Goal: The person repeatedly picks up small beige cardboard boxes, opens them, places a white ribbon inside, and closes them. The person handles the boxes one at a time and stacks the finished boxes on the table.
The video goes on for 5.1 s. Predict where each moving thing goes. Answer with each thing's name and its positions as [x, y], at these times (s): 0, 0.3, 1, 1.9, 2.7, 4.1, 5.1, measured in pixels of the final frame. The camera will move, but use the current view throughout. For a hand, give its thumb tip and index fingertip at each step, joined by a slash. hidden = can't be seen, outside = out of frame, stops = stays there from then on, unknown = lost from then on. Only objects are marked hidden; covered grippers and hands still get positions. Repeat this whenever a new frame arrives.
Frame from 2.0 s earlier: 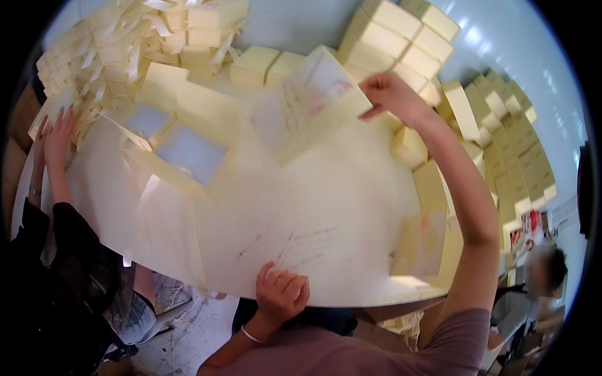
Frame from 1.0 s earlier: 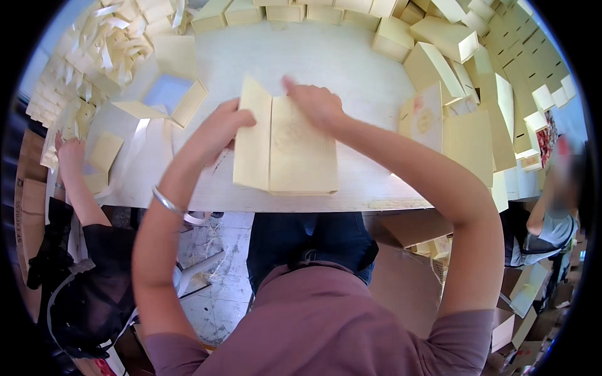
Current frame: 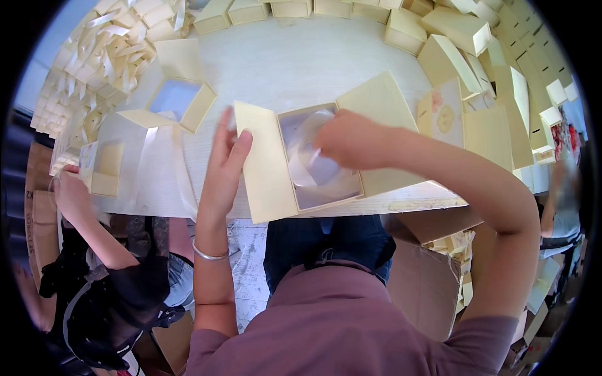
beige floral gift box: [318, 156] [325, 159] [325, 159] [325, 159] [319, 159] [336, 142] [336, 142]
white satin ribbon: [310, 150] [387, 56] [460, 234] [372, 186] [347, 190] [431, 95] [332, 110]
left hand: [251, 132]/[241, 116] [351, 154]/[346, 120] [329, 261]/[327, 273] [229, 150]/[205, 117] [262, 154]/[265, 144] [275, 118]/[281, 122] [301, 138]/[295, 119]
right hand: [327, 160]/[334, 153] [508, 10]/[491, 38] unknown

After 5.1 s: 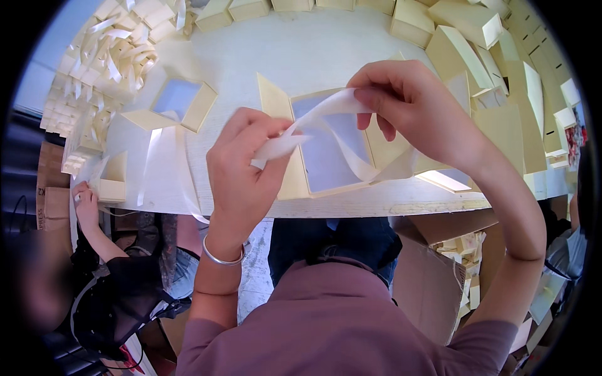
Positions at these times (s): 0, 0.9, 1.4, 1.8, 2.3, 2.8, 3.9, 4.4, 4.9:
beige floral gift box: [331, 143] [324, 142] [322, 127] [326, 120] [214, 137] [178, 125] stops
beige floral gift box: [214, 14] [214, 14] [214, 14] [214, 14] [214, 14] [214, 14] [305, 90] [326, 169] [299, 151]
white satin ribbon: [329, 108] [323, 125] [320, 121] [224, 172] [226, 207] [175, 187] stops
left hand: [292, 141]/[285, 121] [295, 184]/[292, 170] [269, 161]/[271, 145] [140, 193]/[143, 196] [236, 247]/[238, 249] [299, 202]/[293, 202] [287, 195]/[276, 185] [317, 168]/[311, 121] [246, 150]/[259, 144]
right hand: [362, 99]/[357, 102] [330, 164]/[337, 170] [319, 199]/[308, 174] [323, 188]/[334, 161] [239, 172]/[234, 137] [235, 33]/[230, 18] [357, 41]/[358, 54] [312, 99]/[312, 82] [278, 117]/[300, 95]

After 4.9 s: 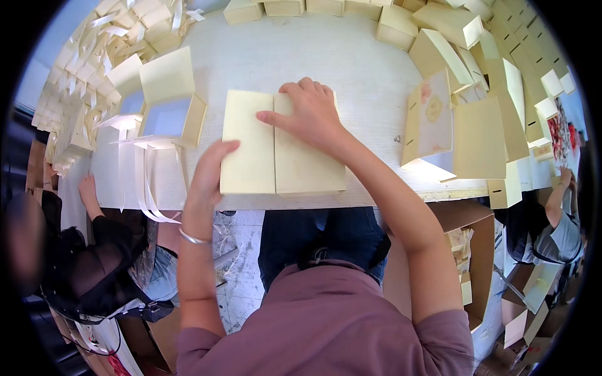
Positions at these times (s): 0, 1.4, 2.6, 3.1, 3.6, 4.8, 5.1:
beige floral gift box: [287, 143] [287, 132] [301, 153] [298, 154] [301, 151] [305, 144] [304, 145]
white satin ribbon: hidden [323, 122] [337, 186] [336, 188] [327, 194] [314, 186] [313, 187]
left hand: [236, 142]/[248, 137] [303, 158]/[260, 87] [255, 153]/[253, 141] [258, 148]/[256, 148] [261, 147]/[259, 149] [270, 188]/[267, 167] [266, 190]/[266, 170]
right hand: [268, 110]/[289, 91] [353, 138]/[366, 149] [293, 123]/[295, 120] [286, 124]/[282, 120] [273, 125]/[273, 122] [296, 176]/[300, 179] [303, 177]/[300, 179]

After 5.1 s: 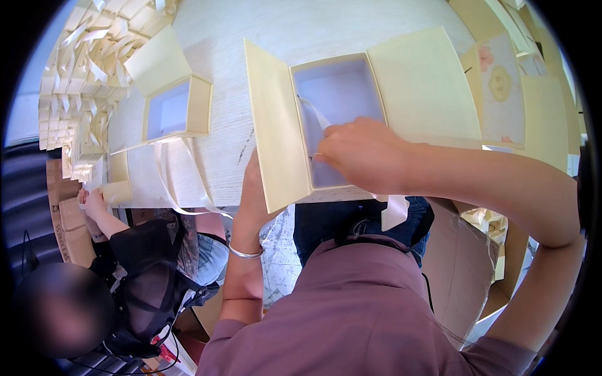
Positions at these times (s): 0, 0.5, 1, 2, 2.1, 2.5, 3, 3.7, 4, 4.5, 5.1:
beige floral gift box: [340, 122] [343, 123] [347, 124] [346, 121] [346, 121] [342, 113] [190, 97] [185, 106] stops
beige floral gift box: hidden hidden hidden hidden hidden hidden hidden hidden hidden [349, 146] [332, 131]
white satin ribbon: [353, 164] [357, 165] [360, 167] [364, 178] [338, 168] [237, 188] [242, 172] [200, 175] stops
left hand: [299, 176]/[296, 154] [300, 175]/[297, 153] [303, 176]/[300, 155] [249, 151]/[249, 142] [194, 150]/[200, 143] [150, 232]/[158, 233] [259, 231]/[265, 231] [333, 176]/[332, 176] [332, 177]/[330, 177] [298, 222]/[281, 201] [310, 164]/[304, 106]
right hand: [342, 161]/[339, 163] [338, 160]/[339, 165] [335, 161]/[340, 167] [328, 149]/[323, 127] [343, 145]/[329, 99] [342, 187]/[339, 142] [244, 81]/[213, 63] unknown

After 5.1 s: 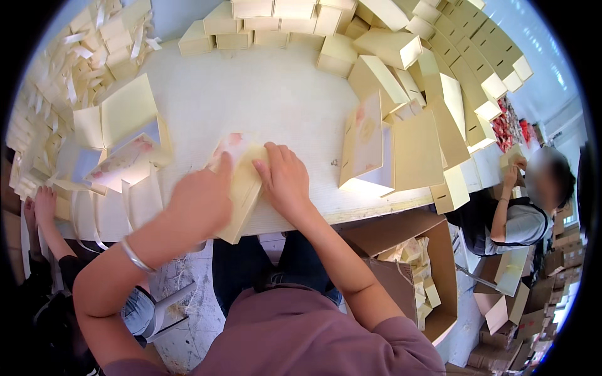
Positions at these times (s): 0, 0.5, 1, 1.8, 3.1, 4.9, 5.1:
beige floral gift box: [240, 183] [250, 198] [257, 185] [244, 182] [258, 190] [260, 186] [252, 189]
white satin ribbon: hidden hidden [256, 186] [249, 178] [280, 200] [313, 119] [264, 188]
left hand: [223, 204]/[221, 162] [200, 202]/[212, 192] [198, 199]/[208, 190] [230, 149]/[228, 112] [194, 194]/[180, 163] [188, 181]/[193, 177] [203, 190]/[197, 177]
right hand: [260, 161]/[268, 145] [231, 155]/[238, 141] [310, 125]/[297, 114] [254, 161]/[242, 157] [253, 163]/[249, 164] [436, 12]/outside [273, 186]/[239, 132]

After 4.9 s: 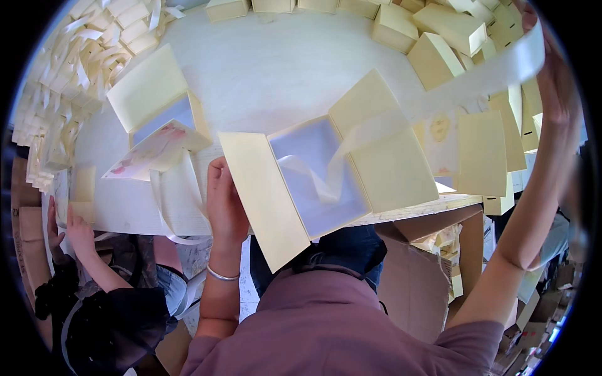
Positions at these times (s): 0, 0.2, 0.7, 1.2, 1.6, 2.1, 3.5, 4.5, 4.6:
beige floral gift box: [318, 177] [311, 182] [307, 186] [309, 175] [305, 177] [303, 176] [154, 127] stops
beige floral gift box: hidden hidden hidden hidden hidden hidden outside [280, 62] [306, 186]
white satin ribbon: [404, 118] [332, 189] [295, 185] [300, 158] [300, 158] [297, 156] [187, 193] stops
left hand: [231, 169]/[236, 163] [251, 182]/[242, 165] [271, 197]/[266, 175] [264, 217]/[260, 202] [276, 227]/[270, 207] [278, 221]/[273, 200] [253, 267]/[248, 265] [271, 208]/[241, 187] [283, 210]/[231, 182]

